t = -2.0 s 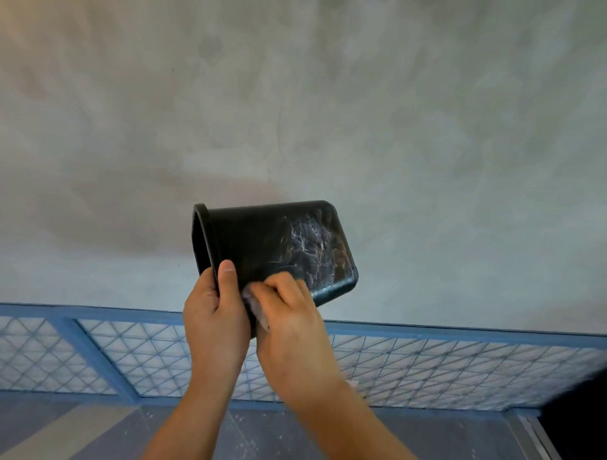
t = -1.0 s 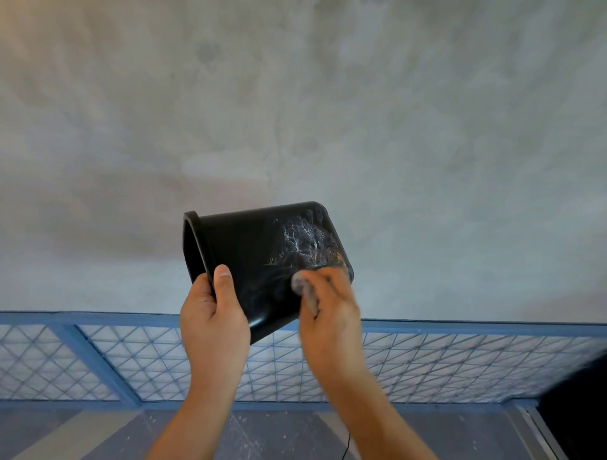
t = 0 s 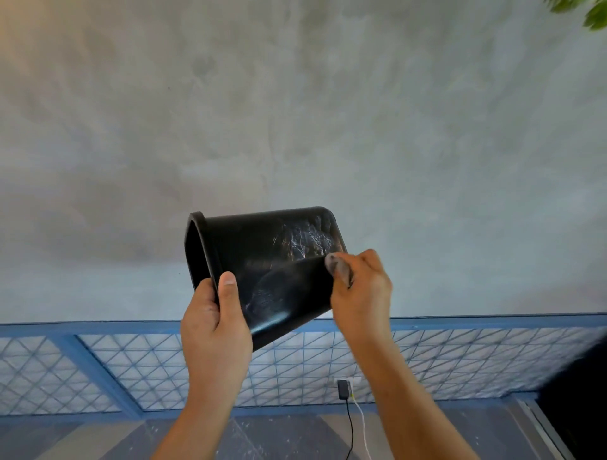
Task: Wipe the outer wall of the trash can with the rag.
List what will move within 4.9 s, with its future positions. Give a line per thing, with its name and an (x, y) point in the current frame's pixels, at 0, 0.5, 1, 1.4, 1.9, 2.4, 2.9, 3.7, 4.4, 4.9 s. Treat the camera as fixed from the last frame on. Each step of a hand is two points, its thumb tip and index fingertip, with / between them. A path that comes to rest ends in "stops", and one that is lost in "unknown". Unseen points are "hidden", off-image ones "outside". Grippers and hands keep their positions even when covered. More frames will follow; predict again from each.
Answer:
black plastic trash can: (268, 271) (281, 276) (298, 277) (292, 276) (286, 276) (294, 281) (296, 277) (285, 268) (258, 266) (220, 282)
gray rag: (338, 267) (306, 263) (293, 282) (315, 269) (355, 245) (320, 243) (280, 270) (295, 238) (333, 254) (257, 250)
left hand: (223, 274)/(240, 302) (241, 278)/(254, 308) (242, 277)/(251, 314) (240, 274)/(249, 309) (248, 278)/(250, 313) (266, 286)/(265, 316) (254, 276)/(258, 308) (239, 262)/(243, 296) (197, 257)/(215, 283) (174, 276)/(182, 305)
right hand: (338, 261)/(328, 260) (308, 258)/(298, 255) (302, 286)/(291, 279) (319, 267)/(310, 263) (362, 241)/(356, 247) (321, 241)/(312, 235) (283, 270)/(273, 259) (296, 240)/(288, 226) (329, 248)/(326, 240) (252, 247)/(248, 238)

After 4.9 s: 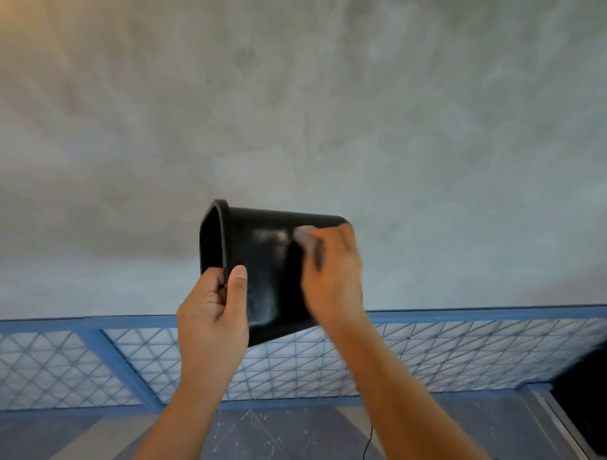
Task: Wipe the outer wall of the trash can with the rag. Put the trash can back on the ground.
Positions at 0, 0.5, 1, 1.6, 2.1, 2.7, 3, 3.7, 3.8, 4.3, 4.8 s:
black plastic trash can: (277, 272) (276, 294) (265, 288) (280, 279) (267, 272) (264, 293) (297, 326) (300, 346) (294, 352) (282, 402) (277, 430)
gray rag: (309, 240) (254, 254) (317, 232) (273, 248) (220, 307) (328, 287) (362, 289) (365, 374) (358, 389) (338, 445) (320, 452)
left hand: (235, 266)/(240, 295) (222, 281)/(229, 307) (227, 295)/(231, 321) (220, 268)/(230, 292) (201, 254)/(214, 277) (213, 270)/(222, 288) (273, 290)/(264, 307) (287, 338)/(265, 327) (269, 342)/(239, 344) (237, 436)/(243, 412) (247, 451)/(247, 434)
right hand: (304, 237)/(300, 229) (263, 252)/(250, 244) (326, 238)/(310, 228) (271, 252)/(256, 225) (245, 320)/(226, 282) (332, 291)/(317, 276) (362, 268)/(355, 277) (344, 336)/(351, 345) (336, 347)/(341, 357) (323, 415)/(327, 418) (322, 451)/(321, 446)

